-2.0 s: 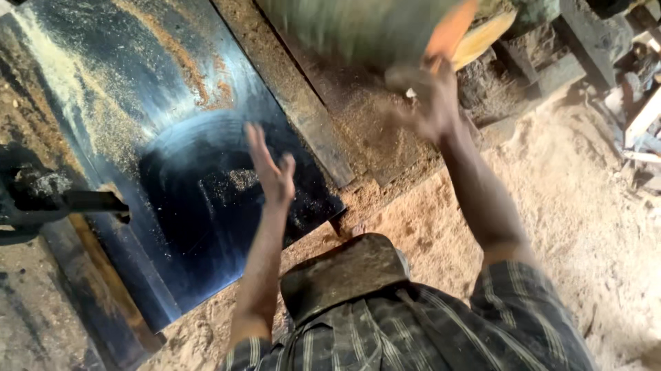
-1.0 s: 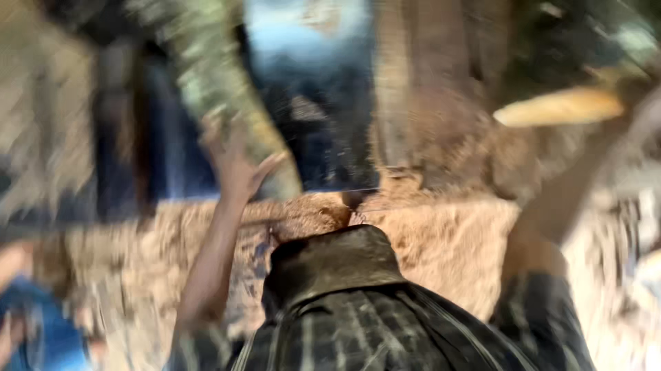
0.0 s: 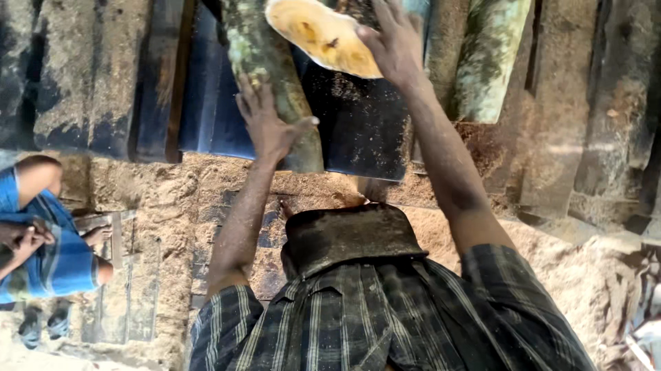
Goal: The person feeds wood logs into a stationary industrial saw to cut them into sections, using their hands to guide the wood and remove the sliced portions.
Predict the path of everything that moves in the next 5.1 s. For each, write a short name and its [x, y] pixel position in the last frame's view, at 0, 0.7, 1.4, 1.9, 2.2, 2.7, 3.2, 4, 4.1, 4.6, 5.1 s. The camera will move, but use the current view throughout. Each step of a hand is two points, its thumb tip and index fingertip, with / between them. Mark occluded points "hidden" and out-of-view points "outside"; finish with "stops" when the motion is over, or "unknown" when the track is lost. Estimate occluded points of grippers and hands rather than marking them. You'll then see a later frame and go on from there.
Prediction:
curved lichen-spotted log: [263, 67] outside outside outside [331, 57] [344, 117] [306, 148] [290, 116] [281, 108] [277, 87] [273, 88]
thick green mossy log: [330, 23] outside stops
left hand: [311, 114]/[259, 69] [289, 76]/[220, 22] [297, 89]/[241, 24] [320, 88]/[270, 40] [366, 120]/[310, 83] [338, 249]/[322, 198] [295, 242]/[323, 243] [283, 216]/[287, 201] [288, 220]/[295, 207] [274, 195]/[288, 186] [268, 194]/[277, 184]
right hand: [354, 29]/outside outside outside [491, 90]/[513, 66] [363, 146]/[382, 91] [345, 241]/[366, 206] [309, 288]/[348, 229] [298, 251]/[340, 195] [296, 250]/[326, 185] [285, 231]/[328, 174] [272, 231]/[313, 173]

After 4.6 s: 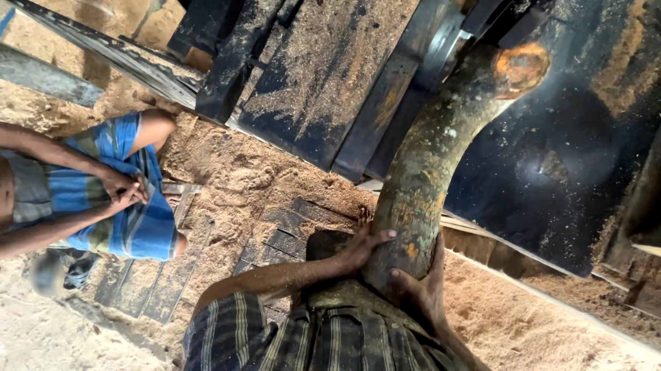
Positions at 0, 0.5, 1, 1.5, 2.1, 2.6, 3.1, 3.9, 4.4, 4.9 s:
curved lichen-spotted log: [439, 144] [438, 145] [435, 125] [456, 143] [463, 103] [467, 86] [475, 80] [485, 52] [545, 94] [616, 143]
left hand: [392, 235]/[391, 225] [387, 231]/[383, 218] [388, 226]/[388, 209] [410, 217]/[408, 205] [433, 146]/[425, 149] [424, 152]/[418, 141] [421, 145]/[421, 138] [417, 160]/[395, 165] [409, 168]/[390, 180] [420, 246]/[395, 243]
right hand: [394, 274]/[441, 236] [389, 271]/[433, 231] [390, 258]/[433, 215] [414, 250]/[455, 213] [442, 170]/[473, 145] [451, 152]/[482, 134] [469, 132]/[499, 116] [528, 38]/[544, 30] [583, 130]/[605, 126] outside

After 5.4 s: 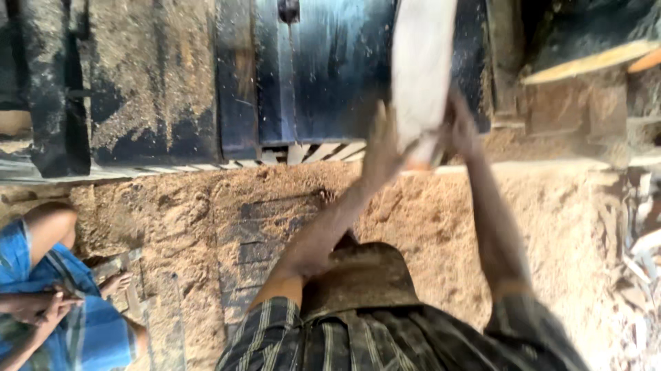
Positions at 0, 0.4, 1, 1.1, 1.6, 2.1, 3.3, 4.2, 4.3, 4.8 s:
curved lichen-spotted log: [423, 67] [392, 121] [322, 146] [317, 147] [307, 110] [304, 76] [290, 28] outside outside [339, 97]
left hand: [422, 144]/[390, 106] [393, 243]/[351, 194] [306, 254]/[302, 234] [312, 260]/[294, 226] [309, 236]/[286, 200] [306, 195]/[275, 160] [271, 83]/[258, 70] [197, 101]/[172, 89] [198, 91]/[170, 79] [326, 194]/[313, 170]
right hand: [422, 129]/[448, 80] [404, 193]/[379, 193] [325, 286]/[355, 213] [322, 276]/[354, 207] [313, 250]/[345, 183] [310, 209]/[339, 144] [313, 50]/[318, 41] outside outside [322, 124]/[364, 73]

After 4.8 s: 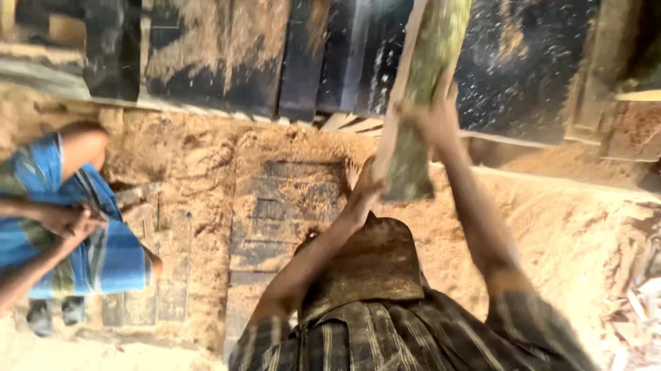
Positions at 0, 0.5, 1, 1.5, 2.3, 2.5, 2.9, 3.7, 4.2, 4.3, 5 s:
curved lichen-spotted log: [426, 82] [374, 130] [368, 105] [368, 79] [396, 4] outside hidden hidden hidden hidden hidden
thick green mossy log: [638, 57] [638, 57] [638, 57] [638, 57] [638, 57] [638, 57] [638, 57] [638, 57] [658, 58] outside [517, 60]
long metal saw guide bar: [305, 60] [305, 60] [305, 60] [305, 60] [305, 60] [331, 70] [328, 72] [216, 58] [300, 66] stops
left hand: [386, 180]/[371, 152] [332, 269]/[320, 229] [334, 195]/[333, 181] [325, 181]/[305, 147] outside [352, 97]/[338, 69] [318, 84]/[286, 90] [191, 179]/[187, 168] outside outside [475, 43]/[478, 44]
right hand: [396, 107]/[455, 63] [340, 202]/[395, 154] [345, 129]/[343, 122] [385, 164]/[382, 161] [437, 27]/[456, 12] [427, 123]/[442, 106] [387, 146]/[400, 132] [564, 123]/[603, 93] outside outside [603, 78]/[629, 61]

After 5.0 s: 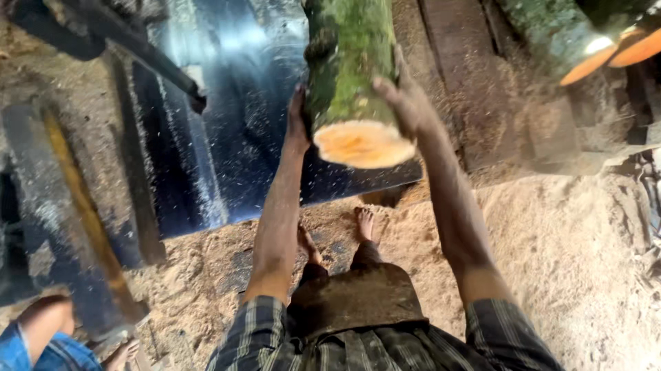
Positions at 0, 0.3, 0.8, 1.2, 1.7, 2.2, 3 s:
thick green mossy log: [353, 67] [345, 161] [338, 187] [325, 206] [309, 211] [305, 200] [276, 148]
left hand: [295, 87]/[307, 80] [349, 240]/[320, 208] [300, 277]/[331, 265] [295, 316]/[323, 296] [309, 340]/[309, 301] [314, 333]/[308, 300] [265, 261]/[268, 236]
right hand: [372, 80]/[402, 41] [374, 223]/[364, 195] [409, 236]/[387, 254] [407, 266]/[391, 262] [395, 340]/[390, 263] [391, 333]/[388, 257] [347, 262]/[348, 198]

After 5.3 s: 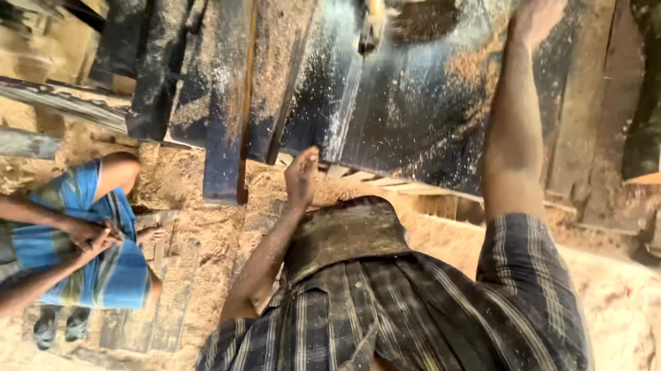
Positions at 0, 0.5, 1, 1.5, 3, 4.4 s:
thick green mossy log: hidden hidden [514, 47] [473, 169] [386, 246] [408, 133]
left hand: [312, 157]/[313, 150] [353, 185]/[352, 178] [353, 203]/[356, 200] [413, 200]/[426, 202] [332, 354]/[326, 309] [359, 204]/[355, 187]
right hand: outside [614, 83]/[586, 87] outside/[637, 78] [511, 219]/[486, 202] outside/[427, 328] [428, 224]/[456, 169]

